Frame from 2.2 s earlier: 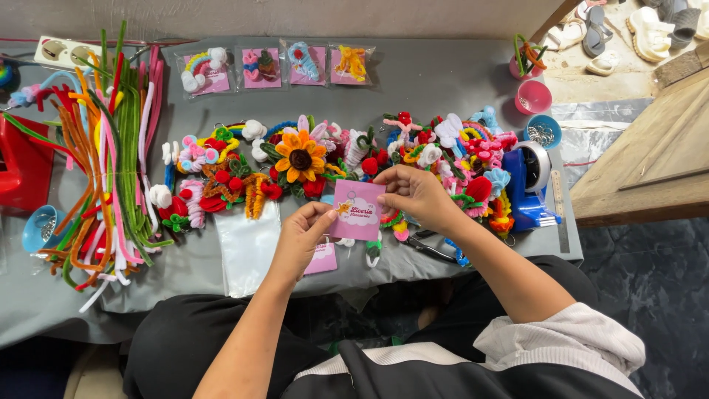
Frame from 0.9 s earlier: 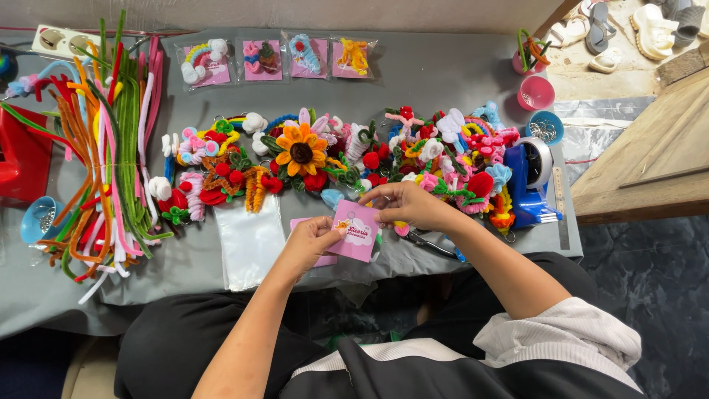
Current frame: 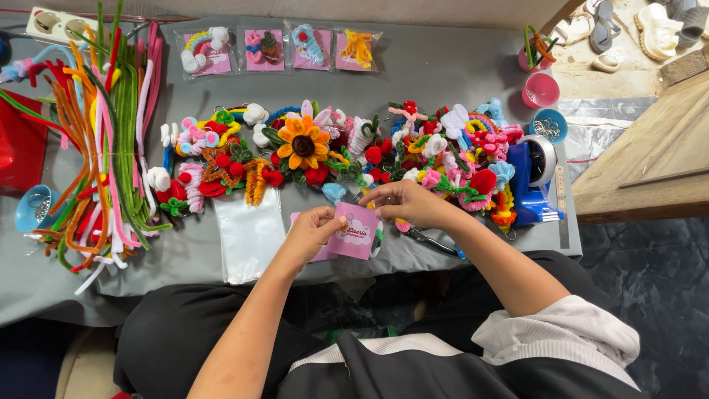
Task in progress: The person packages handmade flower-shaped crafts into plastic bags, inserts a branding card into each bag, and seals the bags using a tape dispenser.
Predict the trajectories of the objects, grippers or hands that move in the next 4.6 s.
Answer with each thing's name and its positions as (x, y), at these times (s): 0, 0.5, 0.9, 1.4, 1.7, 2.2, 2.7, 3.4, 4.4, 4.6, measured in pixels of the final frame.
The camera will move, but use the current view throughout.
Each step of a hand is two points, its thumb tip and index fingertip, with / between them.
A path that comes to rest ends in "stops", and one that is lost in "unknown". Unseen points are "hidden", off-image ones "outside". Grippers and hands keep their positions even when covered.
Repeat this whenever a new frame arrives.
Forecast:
pink branding card: (353, 231) (345, 229) (338, 230) (294, 186) (305, 186) (309, 187) stops
clear plastic bag: (356, 221) (349, 217) (343, 217) (293, 173) (303, 172) (307, 174) stops
pink pipe-cleaner star with red cherries: (409, 115) (409, 115) (409, 115) (409, 115) (409, 115) (409, 115) (399, 112) (398, 122) (392, 127) (391, 126)
left hand: (345, 220)/(345, 221) (340, 214)/(342, 216) (336, 210)/(336, 209) (279, 169)/(278, 167) (290, 168)/(290, 166) (297, 168)/(297, 167) stops
right hand: (381, 215)/(365, 205) (378, 216)/(360, 206) (371, 209)/(352, 200) (433, 128)/(427, 116) (434, 97)/(428, 93) (414, 110)/(417, 110) (407, 114)/(405, 106) (406, 129)/(399, 131) (402, 139)/(405, 133) (399, 133)/(405, 123)

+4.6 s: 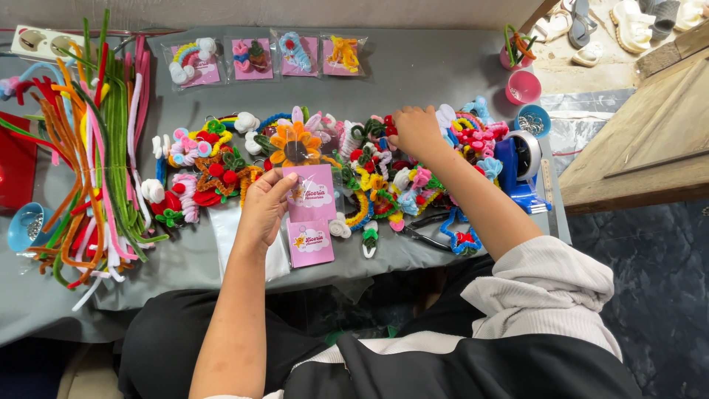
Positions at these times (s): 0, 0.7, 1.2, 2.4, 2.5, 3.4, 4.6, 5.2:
pink branding card: (309, 192) (309, 193) (309, 192) (313, 194) (314, 193) (313, 193) (291, 211) (296, 189)
clear plastic bag: (307, 178) (307, 180) (307, 179) (311, 181) (312, 181) (311, 180) (295, 199) (295, 178)
pink pipe-cleaner star with red cherries: (384, 130) (382, 130) (380, 126) (376, 163) (376, 163) (376, 163) (376, 163) (386, 153)
left hand: (295, 176)/(296, 174) (295, 177)/(296, 175) (294, 176)/(296, 173) (297, 175)/(297, 172) (298, 175)/(298, 172) (296, 175)/(296, 174) (282, 192)/(288, 192) (280, 175)/(286, 169)
right hand: (393, 136)/(398, 126) (397, 128)/(394, 118) (392, 117)/(384, 113) (401, 196)/(392, 186) (405, 197)/(393, 186) (405, 187)/(390, 179) (403, 153)/(402, 150) (385, 155)/(385, 148)

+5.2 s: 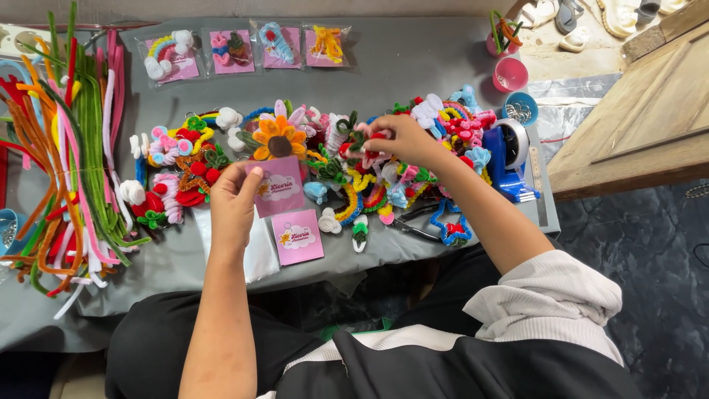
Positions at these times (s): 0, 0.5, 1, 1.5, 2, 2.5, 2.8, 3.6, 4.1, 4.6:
pink branding card: (277, 185) (310, 192) (320, 193) (323, 195) (308, 190) (307, 194) (323, 197) (325, 200) (329, 203) (329, 205)
clear plastic bag: (275, 174) (308, 181) (320, 184) (324, 185) (309, 182) (308, 185) (324, 188) (327, 188) (333, 189) (335, 189)
pink pipe-cleaner star with red cherries: (369, 145) (366, 164) (342, 178) (344, 182) (328, 177) (320, 172) (337, 178) (346, 186) (356, 197) (357, 202)
left hand: (259, 171)/(265, 165) (292, 180)/(304, 173) (317, 181)/(321, 183) (318, 184)/(322, 187) (298, 179)/(304, 182) (291, 174)/(297, 178) (309, 181)/(313, 185) (320, 187)/(324, 191) (334, 199)/(336, 202) (337, 202)/(338, 206)
right hand: (368, 147)/(367, 140) (382, 148)/(379, 151) (357, 169)/(352, 160) (364, 162)/(354, 167) (383, 196)/(379, 204) (358, 235)/(359, 235) (348, 196)/(346, 195) (370, 165)/(359, 164) (357, 196)/(347, 189) (366, 171)/(368, 167)

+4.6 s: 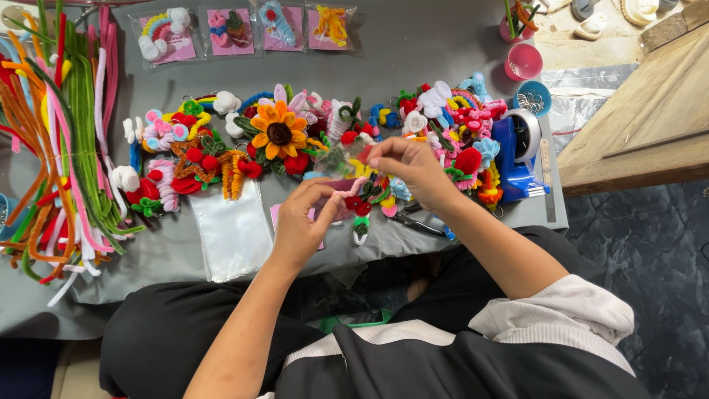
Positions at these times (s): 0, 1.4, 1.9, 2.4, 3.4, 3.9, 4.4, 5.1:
pink branding card: (330, 199) (336, 216) (337, 225) (340, 226) (333, 234) (334, 238) (335, 237) (316, 193)
clear plastic bag: (337, 183) (336, 203) (340, 214) (344, 216) (340, 224) (341, 227) (342, 228) (330, 190)
pink pipe-cleaner star with red cherries: (359, 197) (371, 189) (394, 142) (382, 152) (375, 185) (371, 203) (357, 217) (355, 186)
left hand: (339, 196)/(340, 201) (328, 196)/(334, 184) (329, 207)/(318, 169) (336, 212)/(332, 180) (332, 209)/(334, 189) (334, 209)/(339, 193) (331, 199)/(344, 200) (297, 200)/(296, 182)
right hand: (370, 165)/(371, 161) (378, 177)/(371, 174) (413, 116)/(408, 118) (402, 131)/(397, 131) (384, 161)/(380, 160) (373, 181)/(370, 178) (365, 196)/(365, 191) (367, 164)/(369, 164)

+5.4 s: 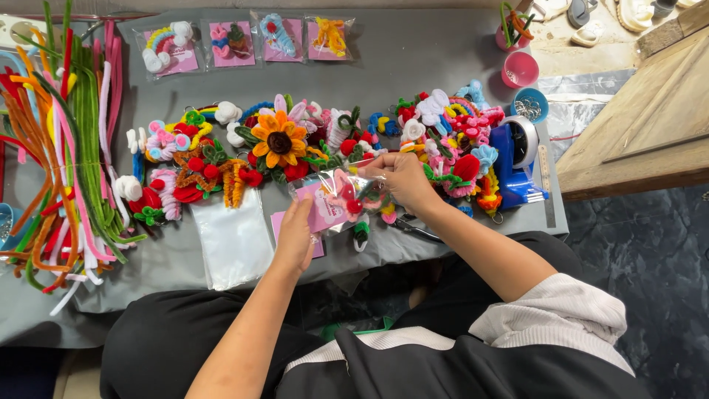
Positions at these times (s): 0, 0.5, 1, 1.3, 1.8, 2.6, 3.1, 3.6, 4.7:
pink branding card: (323, 204) (328, 197) (336, 200) (335, 198) (336, 196) (336, 194) (335, 192) (352, 185) (327, 202)
clear plastic bag: (337, 199) (339, 192) (348, 197) (347, 192) (345, 190) (344, 188) (343, 186) (353, 173) (326, 190)
pink pipe-cleaner star with red cherries: (354, 196) (355, 187) (348, 201) (344, 198) (347, 198) (346, 194) (341, 194) (353, 186) (329, 202)
left hand: (307, 198)/(312, 190) (300, 194)/(309, 191) (310, 197)/(322, 197) (307, 196)/(316, 195) (311, 196)/(322, 189) (308, 195)/(320, 183) (306, 197)/(317, 186) (303, 190)/(308, 170) (299, 180)/(298, 177)
right hand: (363, 172)/(366, 172) (375, 163)/(375, 161) (365, 186)/(362, 176) (382, 155)/(374, 163) (372, 164)/(361, 180) (371, 178)/(365, 194) (366, 180)/(360, 181) (378, 153)/(373, 152) (357, 166)/(350, 161)

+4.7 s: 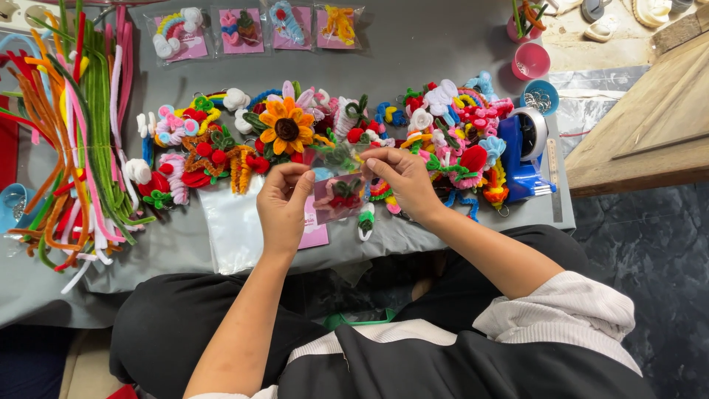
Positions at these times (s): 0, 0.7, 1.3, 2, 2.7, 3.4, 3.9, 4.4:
pink branding card: (337, 196) (336, 187) (337, 194) (336, 190) (335, 192) (324, 180) stops
clear plastic bag: (337, 184) (336, 175) (337, 193) (336, 190) (335, 192) (324, 179) stops
pink pipe-cleaner star with red cherries: (339, 196) (339, 188) (342, 196) (339, 191) (338, 194) (327, 182) stops
left hand: (310, 173)/(309, 170) (308, 179)/(316, 168) (310, 174)/(311, 171) (310, 172)/(314, 175) (308, 174)/(315, 176) (292, 166)/(299, 166) stops
right hand: (369, 161)/(362, 155) (368, 171)/(362, 158) (370, 167)/(364, 167) (368, 169)/(363, 168) (364, 171)/(361, 171) (576, 151)/(577, 147) (574, 188)/(575, 182) (564, 193)/(566, 189)

